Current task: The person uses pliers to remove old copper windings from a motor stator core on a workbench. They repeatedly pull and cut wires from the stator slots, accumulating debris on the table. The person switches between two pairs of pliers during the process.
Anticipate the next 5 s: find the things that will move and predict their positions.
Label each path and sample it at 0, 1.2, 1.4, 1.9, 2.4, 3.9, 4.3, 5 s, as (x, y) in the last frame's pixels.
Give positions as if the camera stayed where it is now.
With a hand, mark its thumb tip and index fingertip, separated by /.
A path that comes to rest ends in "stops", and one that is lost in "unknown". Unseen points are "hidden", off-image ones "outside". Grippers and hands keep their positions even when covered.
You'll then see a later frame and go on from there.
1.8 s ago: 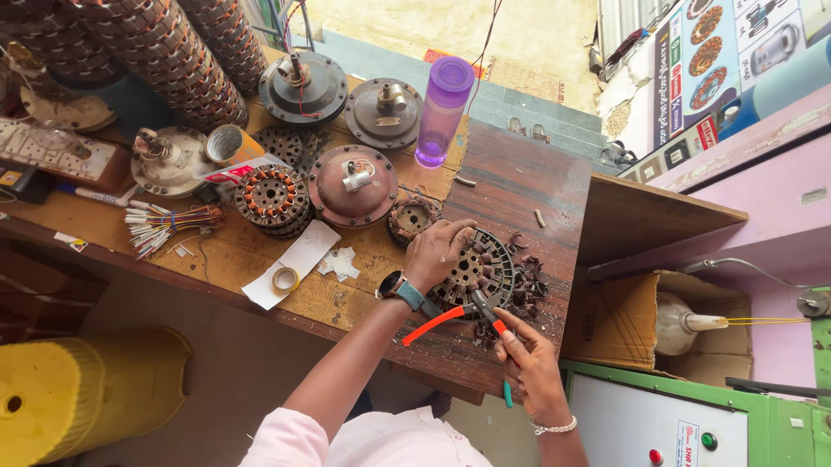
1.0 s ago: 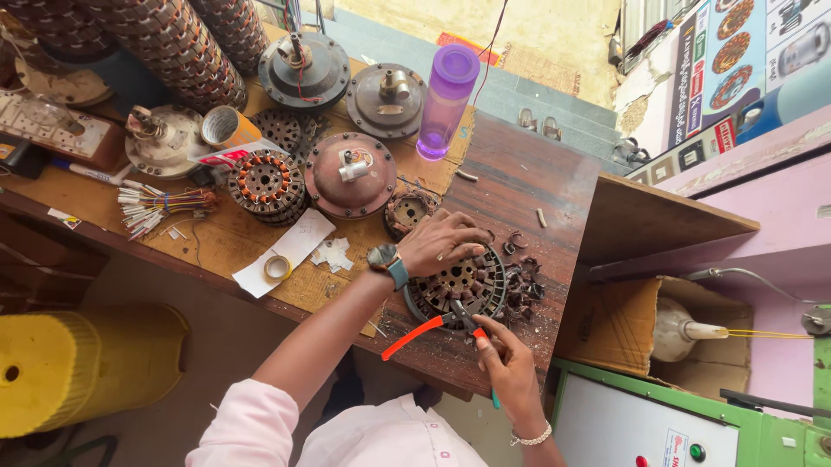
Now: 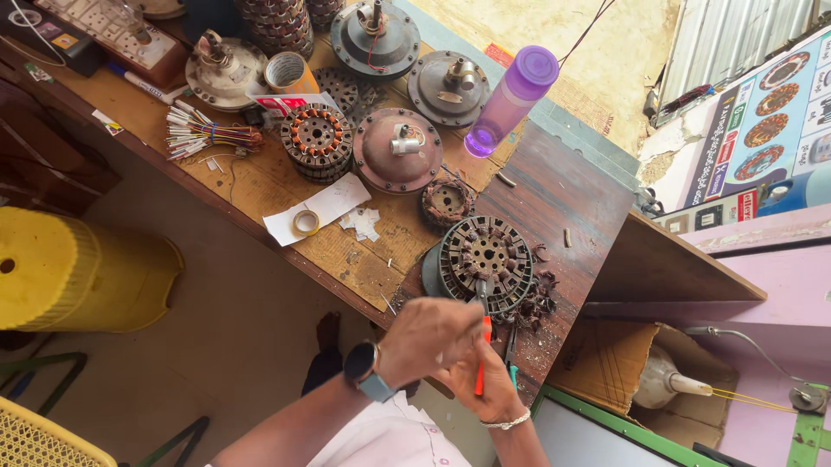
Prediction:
orange-handled cutting pliers: (482, 324) (531, 347) (555, 350) (590, 357) (480, 327) (475, 330) stops
slotted stator core with old windings: (486, 257) (486, 257) (486, 257) (486, 257) (490, 265) (496, 271) (486, 275) (479, 268)
left hand: (474, 333)/(462, 328) (513, 300)/(516, 293) (530, 344)/(537, 340) (538, 350)/(556, 331) (500, 238)/(496, 225) (501, 244)/(514, 236) (496, 250)/(511, 242) (428, 385)/(432, 376)
right hand: (471, 336)/(453, 328) (523, 349)/(504, 342) (557, 358)/(541, 339) (593, 390)/(604, 368) (506, 353)/(500, 329) (500, 355)/(502, 331) (494, 356)/(490, 334) (484, 353)/(486, 329)

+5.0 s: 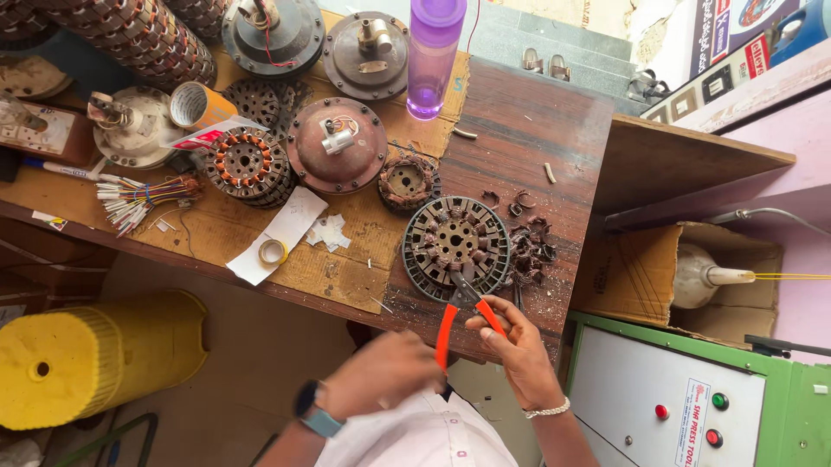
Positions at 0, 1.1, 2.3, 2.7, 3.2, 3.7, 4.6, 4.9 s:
orange-handled cutting pliers: (464, 306) (470, 308) (489, 309) (458, 301) (456, 303) (455, 296) (454, 308) (459, 306)
left hand: (430, 384)/(432, 374) (460, 204)/(459, 194) (444, 271)/(442, 256) (453, 223)/(449, 192) (466, 228)/(472, 203) (399, 300)/(386, 297) (456, 213)/(446, 196) (473, 205)/(475, 183)
right hand: (484, 330)/(482, 303) (468, 325)/(472, 318) (514, 342)/(510, 316) (489, 320)/(479, 300) (492, 318)/(482, 307) (485, 328)/(486, 306) (456, 314)/(430, 320) (444, 319)/(440, 327)

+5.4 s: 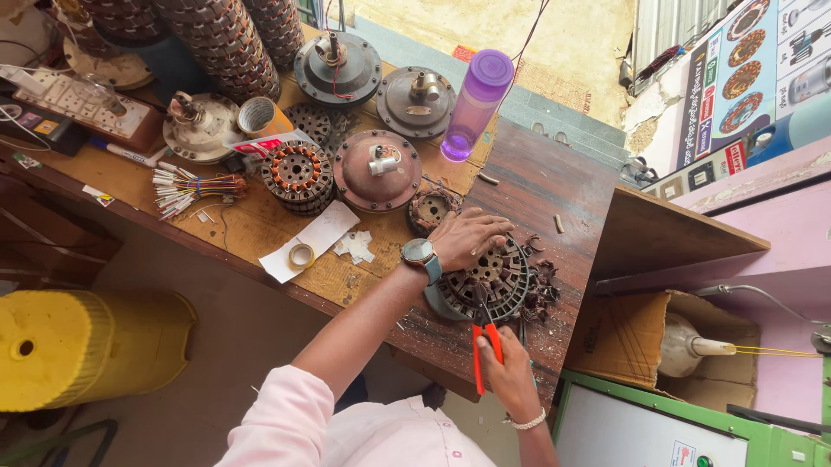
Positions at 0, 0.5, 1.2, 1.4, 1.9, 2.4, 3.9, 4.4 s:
orange-handled cutting pliers: (484, 331) (549, 324) (485, 323) (489, 317) (481, 327) (470, 328) (483, 330) (538, 347)
slotted stator core with old windings: (482, 270) (476, 254) (490, 265) (492, 264) (492, 274) (480, 280) (488, 263) (481, 270)
left hand: (500, 241)/(506, 224) (533, 333)/(541, 321) (500, 220)/(496, 211) (503, 229)/(505, 213) (507, 246)/(511, 236) (483, 246)/(480, 223) (499, 239)/(501, 218) (510, 290)/(503, 224)
right hand: (481, 339)/(483, 340) (562, 342)/(547, 319) (512, 351)/(506, 329) (517, 338)/(512, 317) (502, 344)/(512, 323) (505, 349)/(490, 332) (463, 345)/(468, 346) (529, 359)/(510, 356)

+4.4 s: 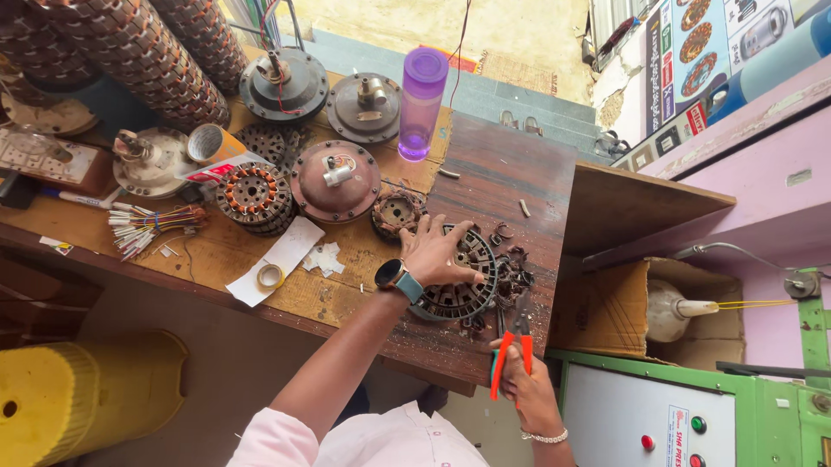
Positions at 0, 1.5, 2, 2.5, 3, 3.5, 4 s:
orange-handled cutting pliers: (517, 337) (480, 321) (460, 326) (463, 316) (463, 326) (452, 325) (531, 324)
left hand: (480, 286)/(465, 222) (470, 234)/(478, 229) (481, 260)/(486, 246) (421, 363)/(406, 355) (467, 413)/(459, 401) (325, 345)/(352, 348) (409, 272)/(408, 257)
right hand: (509, 350)/(492, 350) (513, 327)/(500, 311) (487, 335)/(483, 326) (492, 342)/(488, 313) (483, 335)/(450, 352) (439, 347)/(436, 353) (515, 335)/(510, 317)

